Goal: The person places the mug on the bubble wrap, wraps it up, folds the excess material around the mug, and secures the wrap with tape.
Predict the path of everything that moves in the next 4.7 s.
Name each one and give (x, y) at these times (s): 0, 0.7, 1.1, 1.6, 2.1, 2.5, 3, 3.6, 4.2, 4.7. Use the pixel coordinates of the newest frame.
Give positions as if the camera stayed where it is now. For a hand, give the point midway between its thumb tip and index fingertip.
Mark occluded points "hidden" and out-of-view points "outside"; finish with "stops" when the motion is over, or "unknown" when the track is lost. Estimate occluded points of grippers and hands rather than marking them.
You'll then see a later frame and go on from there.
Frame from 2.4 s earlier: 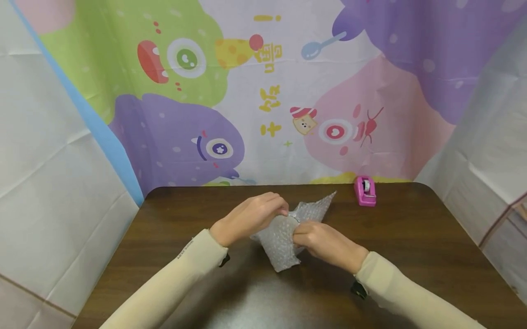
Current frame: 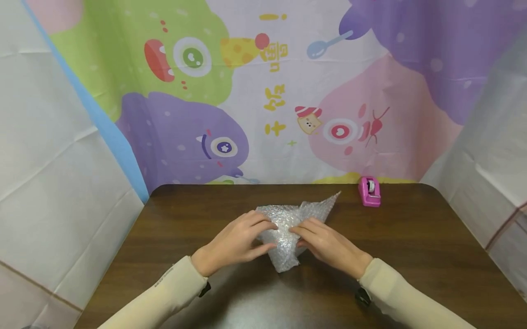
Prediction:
right hand: (290, 234) (290, 235) (291, 234) (291, 235) (291, 234) (292, 234) (294, 234) (292, 228) (300, 204) (308, 184)

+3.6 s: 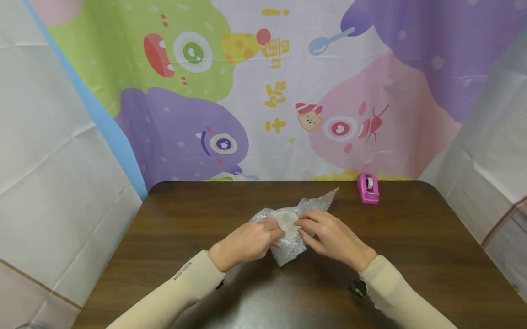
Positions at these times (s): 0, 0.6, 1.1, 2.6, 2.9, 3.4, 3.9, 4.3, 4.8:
right hand: (293, 225) (300, 201) (308, 182) (323, 189) (327, 193) (327, 195) (324, 191) (323, 186) (318, 180)

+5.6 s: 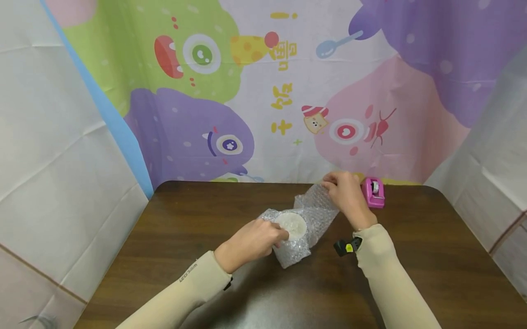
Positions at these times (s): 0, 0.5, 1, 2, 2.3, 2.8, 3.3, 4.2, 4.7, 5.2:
clear bubble wrap sheet: (300, 227) (300, 226) (300, 226) (297, 229) (296, 231) (293, 235) stops
left hand: (272, 237) (272, 237) (272, 236) (274, 236) (273, 235) (275, 234) (279, 226) (281, 233) (281, 231) (283, 229)
right hand: (317, 180) (317, 183) (312, 189) (305, 198) (301, 202) (296, 214) (293, 230) (302, 213) (300, 217) (295, 221)

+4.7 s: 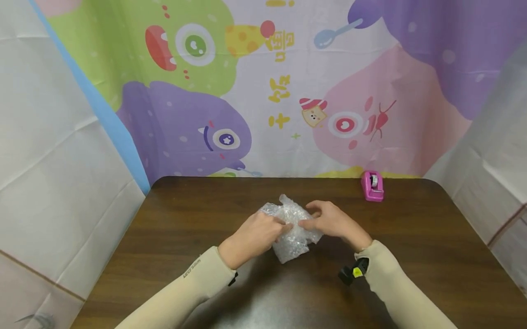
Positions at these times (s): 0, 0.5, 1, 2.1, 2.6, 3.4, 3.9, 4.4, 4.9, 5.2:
left hand: (279, 227) (281, 225) (277, 228) (279, 236) (282, 235) stops
right hand: (298, 212) (294, 216) (296, 203) (298, 229) (296, 231) (298, 231) (293, 231) (288, 238) (287, 232) (288, 232)

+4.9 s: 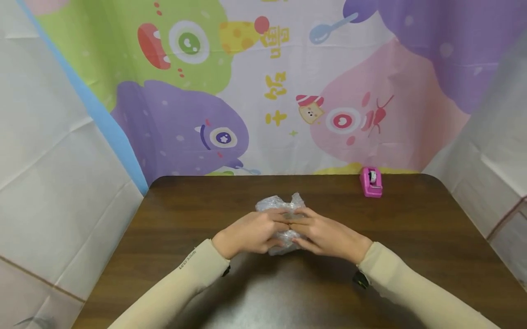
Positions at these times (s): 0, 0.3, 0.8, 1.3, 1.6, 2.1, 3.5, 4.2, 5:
right hand: (285, 230) (286, 230) (290, 230) (302, 219) (307, 212) (318, 199) (372, 176) (368, 183) (363, 188)

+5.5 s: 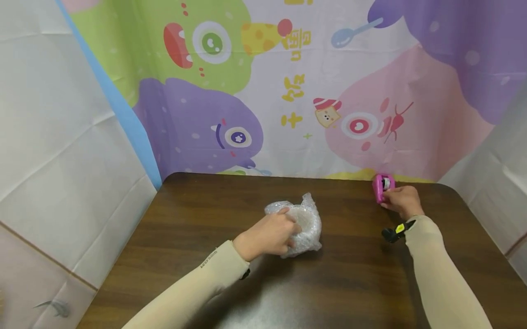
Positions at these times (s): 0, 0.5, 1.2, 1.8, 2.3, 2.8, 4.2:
right hand: (375, 193) (377, 188) (377, 190) (376, 188) (376, 189) (378, 191) (399, 190)

